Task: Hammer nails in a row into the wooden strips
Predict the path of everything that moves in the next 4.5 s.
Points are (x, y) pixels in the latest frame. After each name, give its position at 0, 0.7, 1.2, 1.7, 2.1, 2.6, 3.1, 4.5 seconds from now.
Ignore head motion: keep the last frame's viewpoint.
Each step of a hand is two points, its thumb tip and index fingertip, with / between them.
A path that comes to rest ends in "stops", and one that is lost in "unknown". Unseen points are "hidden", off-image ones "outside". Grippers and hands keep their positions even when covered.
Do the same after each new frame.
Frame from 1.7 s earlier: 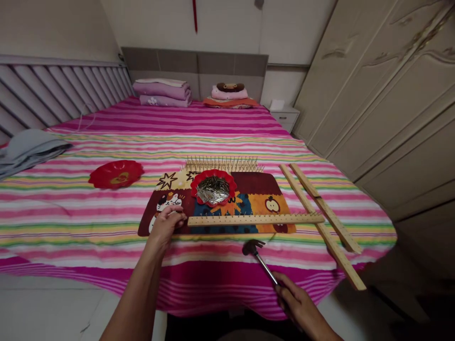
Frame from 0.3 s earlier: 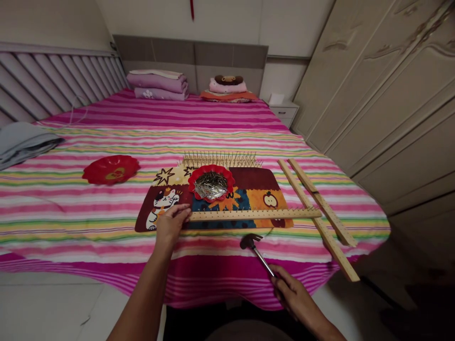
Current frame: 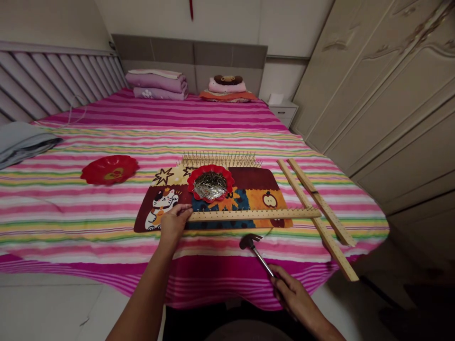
claw hammer: (262, 260) (251, 261) (209, 213) (240, 257) (255, 257) (257, 258) (256, 258) (236, 251)
small metal nail: hidden hidden hidden hidden hidden (198, 184) (186, 210) (189, 213)
left hand: (194, 208)/(193, 207) (194, 212)/(196, 213) (194, 212)/(197, 214) (192, 213)/(194, 207) (208, 195)/(212, 196) (197, 191)/(199, 187) (186, 211)/(185, 208) (190, 212)/(190, 213)
right hand: (272, 275)/(264, 267) (262, 280)/(252, 267) (221, 230)/(213, 220) (255, 273)/(244, 260) (267, 274)/(259, 266) (268, 272)/(259, 265) (267, 273)/(260, 263) (249, 269)/(241, 259)

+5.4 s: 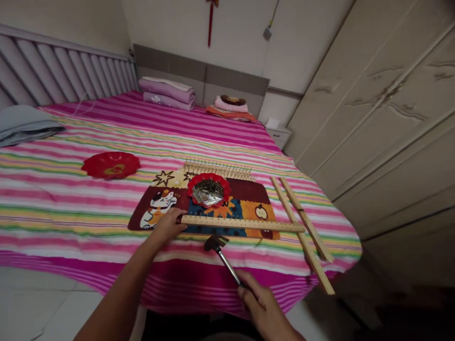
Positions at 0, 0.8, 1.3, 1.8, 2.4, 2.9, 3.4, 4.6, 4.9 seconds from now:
claw hammer: (227, 264) (237, 277) (264, 267) (265, 265) (264, 265) (268, 265) hidden (284, 239) (290, 240)
wooden strip with nails: (243, 224) (222, 220) (207, 218) stops
small metal nail: hidden hidden hidden hidden (220, 193) (245, 215) (263, 223) stops
right hand: (239, 285)/(230, 274) (249, 303)/(239, 290) (271, 285)/(262, 277) (274, 281)/(265, 274) stops

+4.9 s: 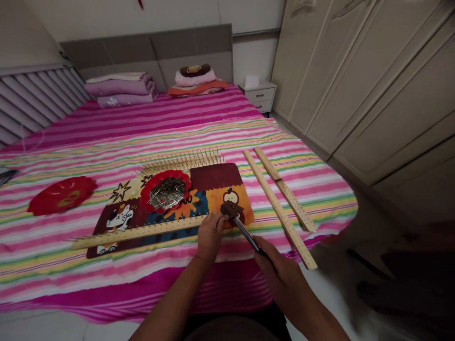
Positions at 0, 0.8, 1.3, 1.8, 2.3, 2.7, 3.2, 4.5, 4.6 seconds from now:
claw hammer: (245, 232) (238, 262) (234, 259) (232, 260) (231, 260) (233, 261) (233, 262) (241, 233) (240, 227)
small metal nail: hidden hidden hidden (163, 195) (179, 203) (196, 210) (215, 217) (219, 217) (220, 216)
left hand: (222, 217)/(227, 220) (188, 216)/(190, 213) (173, 205)/(174, 205) (167, 199)/(165, 193) (179, 204)/(177, 200) (200, 209)/(195, 207) (217, 215)/(214, 216) (217, 218)/(220, 217) (217, 218)/(220, 218)
right hand: (259, 256)/(250, 238) (247, 281)/(240, 268) (243, 275)/(235, 268) (241, 276)/(233, 267) (240, 276)/(233, 268) (241, 276)/(233, 268) (242, 276)/(233, 269) (252, 254)/(243, 241) (250, 247)/(241, 232)

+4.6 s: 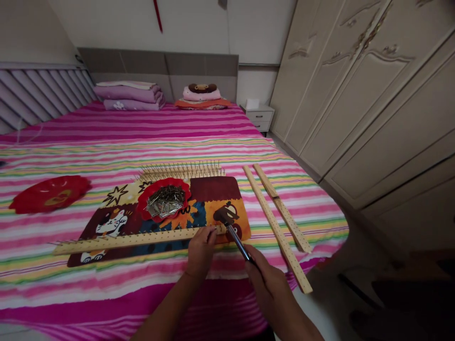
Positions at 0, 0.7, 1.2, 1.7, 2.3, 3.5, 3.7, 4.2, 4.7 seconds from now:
claw hammer: (238, 242) (229, 271) (227, 271) (228, 273) (228, 273) (228, 275) (230, 276) (228, 243) (233, 272)
small metal nail: hidden hidden hidden (195, 228) (209, 228) stops
left hand: (214, 231)/(217, 230) (177, 221)/(180, 219) (160, 207)/(160, 209) (196, 230)/(194, 224) (208, 228)/(208, 226) (208, 229)/(207, 228) (209, 230)/(210, 229) (209, 232)/(212, 231) (190, 228)/(193, 225)
right hand: (247, 263)/(239, 246) (239, 292)/(233, 277) (235, 289)/(228, 276) (237, 289)/(228, 277) (237, 289)/(228, 275) (235, 293)/(227, 277) (239, 295)/(231, 278) (241, 264)/(233, 249) (243, 293)/(235, 278)

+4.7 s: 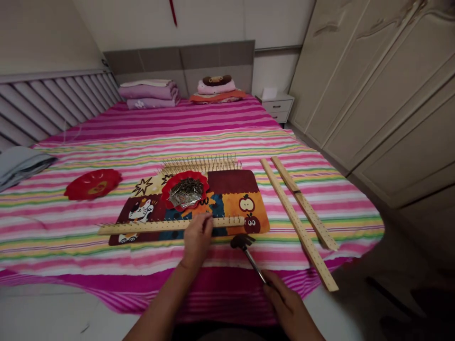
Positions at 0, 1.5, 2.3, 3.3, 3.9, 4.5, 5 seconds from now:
claw hammer: (253, 262) (245, 269) (243, 269) (242, 233) (253, 259) (247, 263) (247, 263)
small metal nail: hidden (193, 203) (221, 221) (224, 222) (224, 220) hidden hidden
left hand: (210, 218)/(213, 215) (194, 209)/(192, 203) (223, 220)/(220, 220) (223, 223)/(224, 224) (219, 224)/(222, 223) (189, 204)/(189, 204) (188, 197)/(186, 200)
right hand: (264, 283)/(254, 269) (253, 283)/(245, 273) (253, 286)/(245, 274) (256, 257)/(246, 243) (263, 279)/(254, 266) (253, 278)/(246, 268) (254, 277)/(246, 268)

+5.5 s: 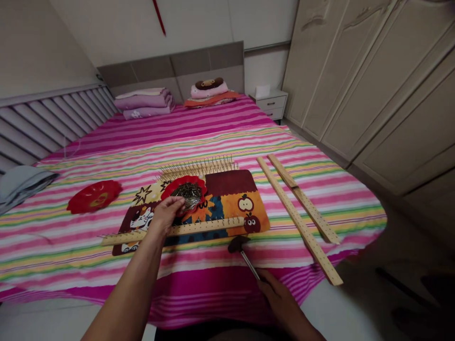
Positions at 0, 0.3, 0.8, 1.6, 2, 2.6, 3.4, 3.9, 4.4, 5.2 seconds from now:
claw hammer: (248, 263) (248, 263) (249, 262) (248, 250) (233, 229) (249, 259) (247, 264) stops
small metal nail: (184, 201) (204, 220) (215, 223) (218, 224) (218, 224) (218, 222) hidden hidden hidden hidden
small metal nail: hidden hidden hidden hidden hidden hidden (183, 204) (181, 202) (194, 213) (210, 224)
left hand: (188, 199)/(184, 201) (206, 218)/(203, 220) (216, 222)/(214, 222) (217, 226)/(218, 226) (216, 227)/(218, 227) (204, 224)/(207, 222) (184, 206)/(183, 209) (185, 203)/(181, 203) (195, 213)/(192, 214) (212, 223)/(210, 224)
right hand: (257, 277)/(248, 267) (258, 277)/(249, 269) (258, 278)/(249, 269) (260, 272)/(249, 258) (248, 251)/(237, 237) (259, 277)/(250, 267) (256, 277)/(248, 266) (256, 278)/(246, 269) stops

